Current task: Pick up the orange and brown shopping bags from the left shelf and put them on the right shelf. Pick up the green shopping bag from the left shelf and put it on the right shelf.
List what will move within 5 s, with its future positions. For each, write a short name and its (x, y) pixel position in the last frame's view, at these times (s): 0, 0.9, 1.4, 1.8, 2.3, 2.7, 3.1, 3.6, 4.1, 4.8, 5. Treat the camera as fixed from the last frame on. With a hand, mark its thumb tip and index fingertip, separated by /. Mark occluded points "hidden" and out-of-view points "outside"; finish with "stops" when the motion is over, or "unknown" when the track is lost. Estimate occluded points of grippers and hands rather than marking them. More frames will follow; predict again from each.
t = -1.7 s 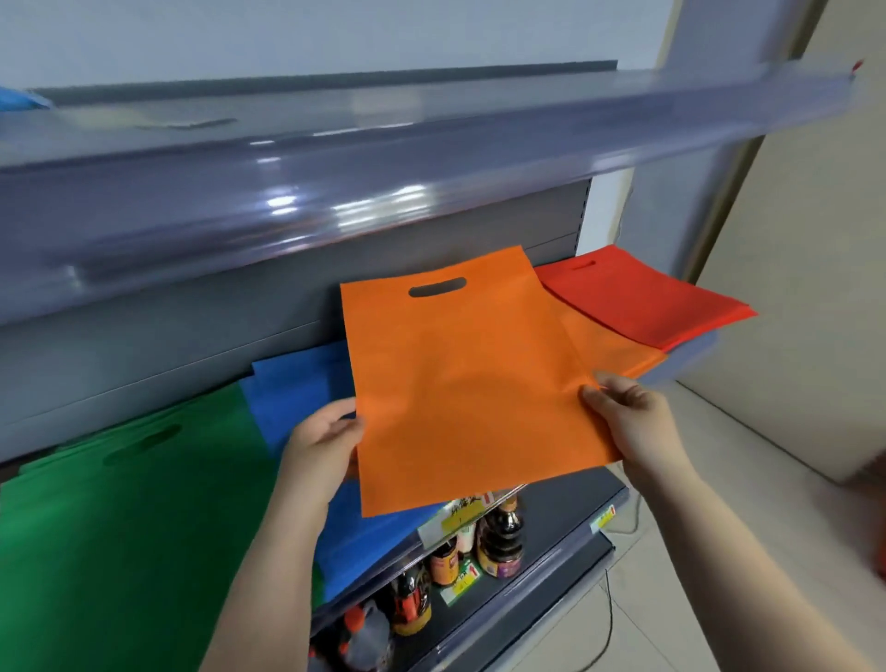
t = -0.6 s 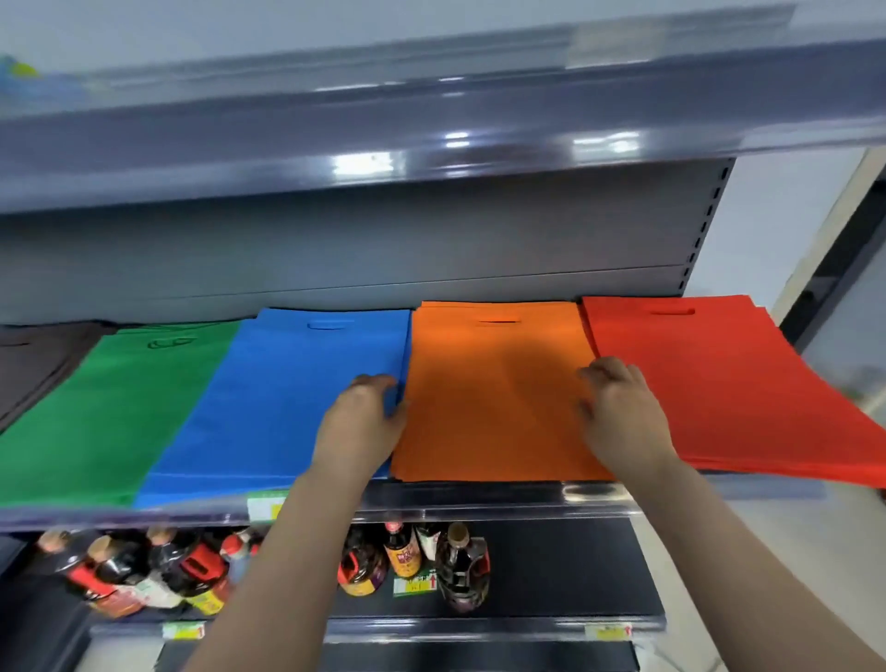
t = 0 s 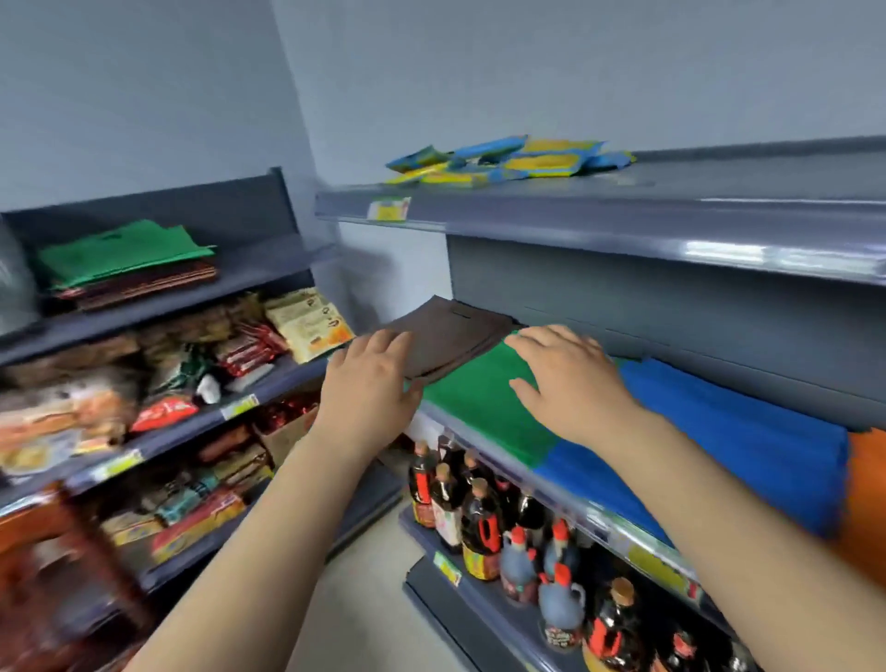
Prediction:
green shopping bag: (118, 252) (118, 252) (118, 252) (118, 252) (106, 242) (113, 245) (113, 242) (125, 275) (113, 306) (242, 336) (301, 346)
left hand: (418, 385)/(407, 338) (66, 301)/(48, 274) (62, 285)/(44, 263) (60, 278)/(44, 259) (77, 277)/(67, 266) (62, 262)/(69, 258) (33, 251)/(40, 265) (70, 306)/(56, 285) (57, 348)/(44, 321) (213, 375)/(207, 349) (269, 378)/(269, 361)
right hand: (506, 371)/(500, 326) (142, 287)/(134, 262) (119, 261)/(113, 247) (97, 265)/(90, 254) (121, 214)/(137, 225) (98, 250)/(111, 262) (110, 245)/(101, 244) (120, 297)/(118, 289) (190, 319)/(188, 312) (306, 390)/(298, 369) (354, 416)/(352, 390)

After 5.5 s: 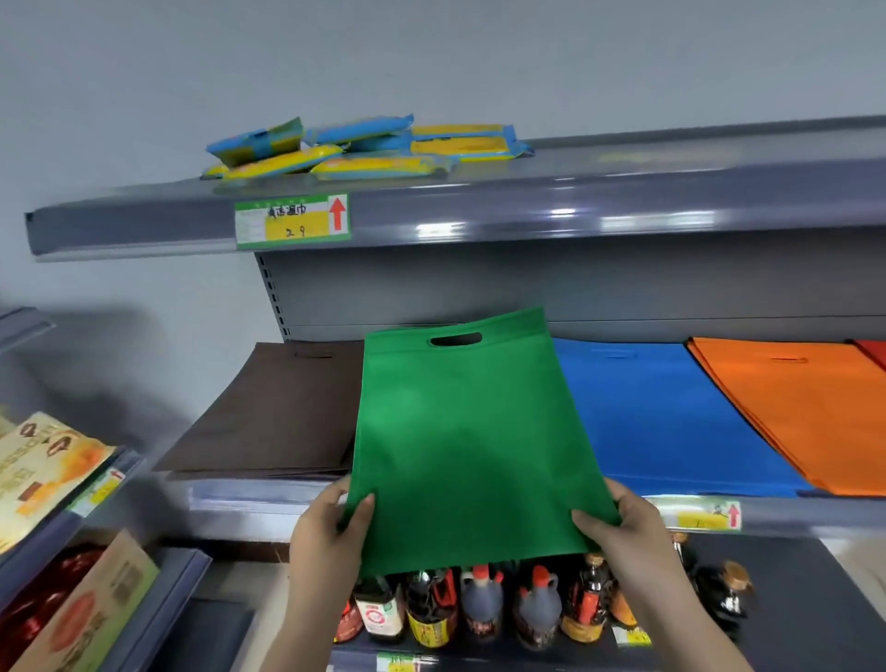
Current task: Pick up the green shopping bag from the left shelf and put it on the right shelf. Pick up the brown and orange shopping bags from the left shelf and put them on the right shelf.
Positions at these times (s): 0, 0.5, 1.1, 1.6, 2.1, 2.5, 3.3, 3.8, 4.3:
green shopping bag: (471, 443) (471, 420) (534, 405) stops
left hand: (367, 497)/(373, 485) (387, 430)/(376, 417) (272, 459)/(244, 421) outside outside unknown
right hand: (571, 521)/(563, 484) (546, 446)/(562, 407) (380, 400)/(378, 357) outside outside outside outside outside outside

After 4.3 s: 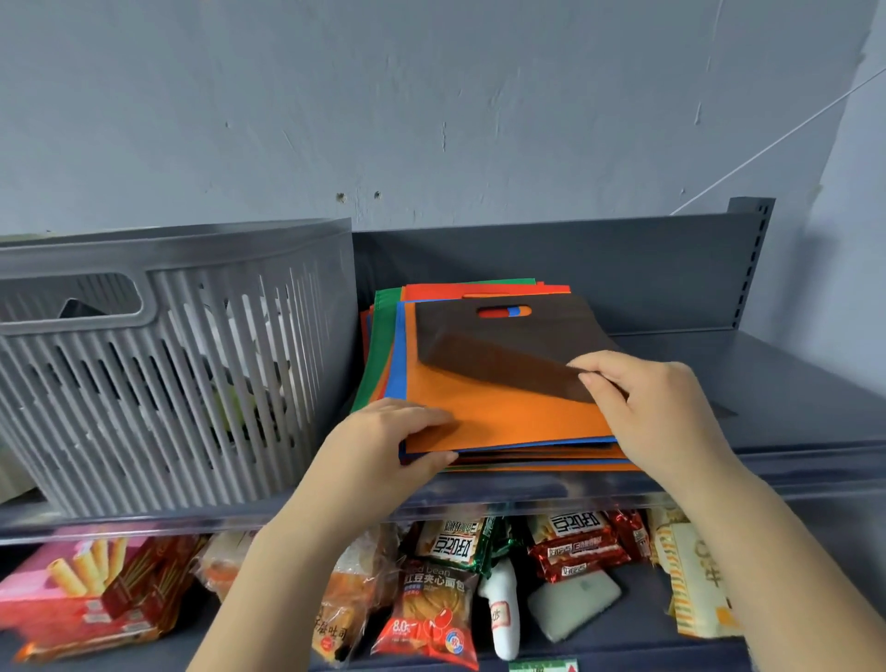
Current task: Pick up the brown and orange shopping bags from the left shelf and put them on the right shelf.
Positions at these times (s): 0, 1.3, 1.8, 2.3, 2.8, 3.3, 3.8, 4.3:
brown shopping bag: (519, 346) (542, 385) (596, 354) outside hidden hidden hidden hidden
orange shopping bag: (498, 413) (438, 350) (448, 283) (675, 605) hidden hidden outside outside
left hand: (456, 450)/(457, 406) (405, 390)/(436, 372) (399, 457)/(409, 429) outside outside unknown
right hand: (587, 373)/(564, 360) (665, 407)/(669, 414) (724, 513)/(707, 499) unknown

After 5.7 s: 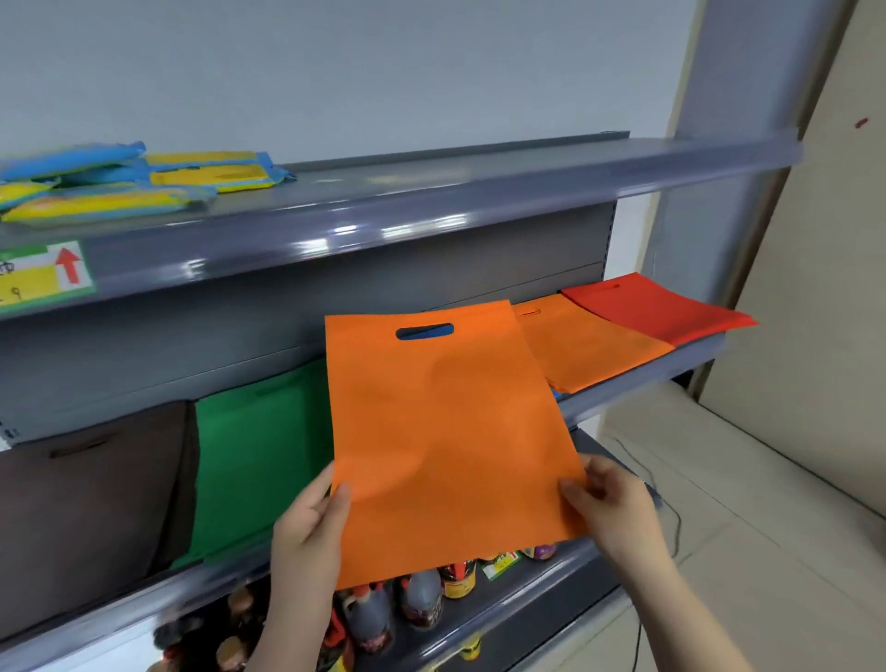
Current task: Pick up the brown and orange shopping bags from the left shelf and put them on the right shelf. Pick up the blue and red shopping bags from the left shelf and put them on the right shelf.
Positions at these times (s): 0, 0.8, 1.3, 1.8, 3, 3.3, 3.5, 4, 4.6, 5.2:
orange shopping bag: (446, 441) (574, 349) (579, 344) stops
left hand: (347, 480)/(338, 446) (526, 365)/(510, 349) (545, 360)/(533, 352) (537, 355)/(512, 351) unknown
right hand: (563, 482)/(553, 467) (659, 373)/(656, 360) (654, 349)/(639, 336) (591, 337)/(577, 323) outside unknown

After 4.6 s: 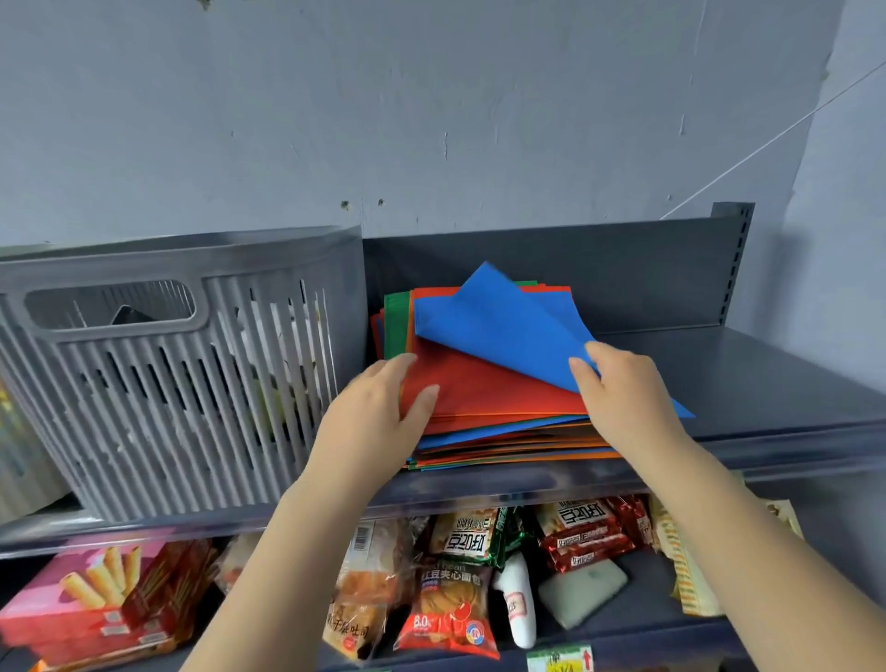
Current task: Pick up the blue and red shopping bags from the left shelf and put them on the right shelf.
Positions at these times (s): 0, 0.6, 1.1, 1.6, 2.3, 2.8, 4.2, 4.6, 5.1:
blue shopping bag: (519, 330) (527, 328) (531, 350) (543, 371) (680, 401) outside hidden hidden hidden
red shopping bag: (478, 385) (478, 376) (465, 374) (430, 344) (486, 375) (589, 453) hidden hidden hidden
left hand: (436, 377)/(418, 340) (439, 410)/(454, 391) (425, 330)/(421, 350) (418, 393)/(422, 390) (407, 506)/(407, 466) (479, 550)/(491, 526) unknown
right hand: (577, 355)/(601, 384) (578, 352)/(612, 381) (612, 355)/(617, 360) (644, 381)/(663, 392) (837, 504)/(866, 451) outside unknown

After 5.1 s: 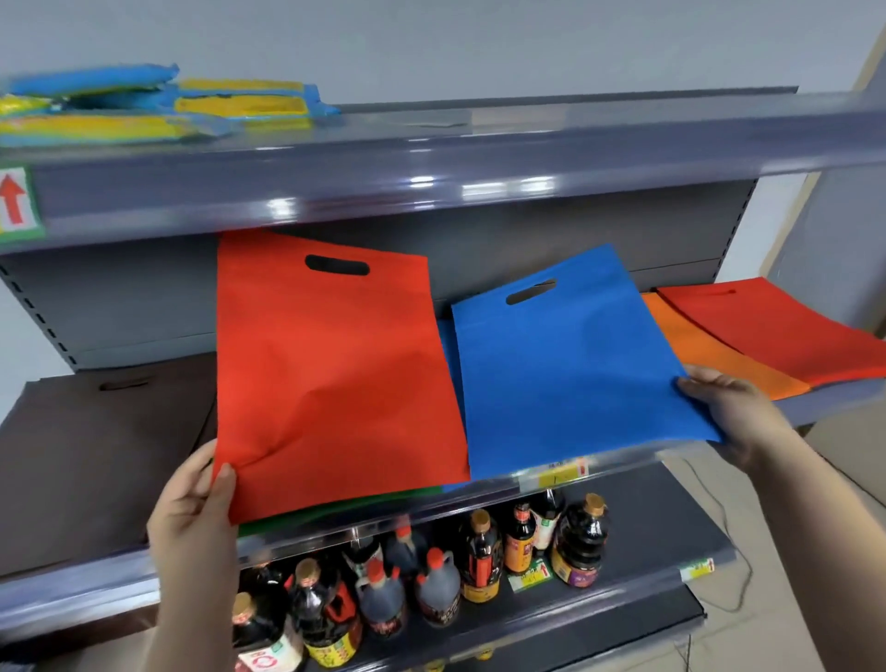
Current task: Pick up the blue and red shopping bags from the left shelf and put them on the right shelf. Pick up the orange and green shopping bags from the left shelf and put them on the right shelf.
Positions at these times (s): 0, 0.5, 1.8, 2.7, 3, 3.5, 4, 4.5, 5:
blue shopping bag: (570, 367) (459, 391) (459, 391) (459, 391) (459, 391) (459, 391) (459, 391) (459, 391) hidden
red shopping bag: (336, 374) (338, 356) (737, 328) (838, 303) (839, 323) (867, 316) hidden hidden hidden
left hand: (228, 467)/(230, 438) (232, 431)/(234, 404) (639, 402)/(646, 379) (771, 335)/(758, 325) (778, 351)/(759, 343) (774, 386)/(739, 362) (739, 571)/(678, 552) unknown
right hand: (675, 384)/(656, 376) (594, 368)/(592, 338) (805, 373)/(810, 358) outside (885, 332)/(864, 323) (803, 328)/(774, 312) (723, 450)/(675, 434) outside unknown

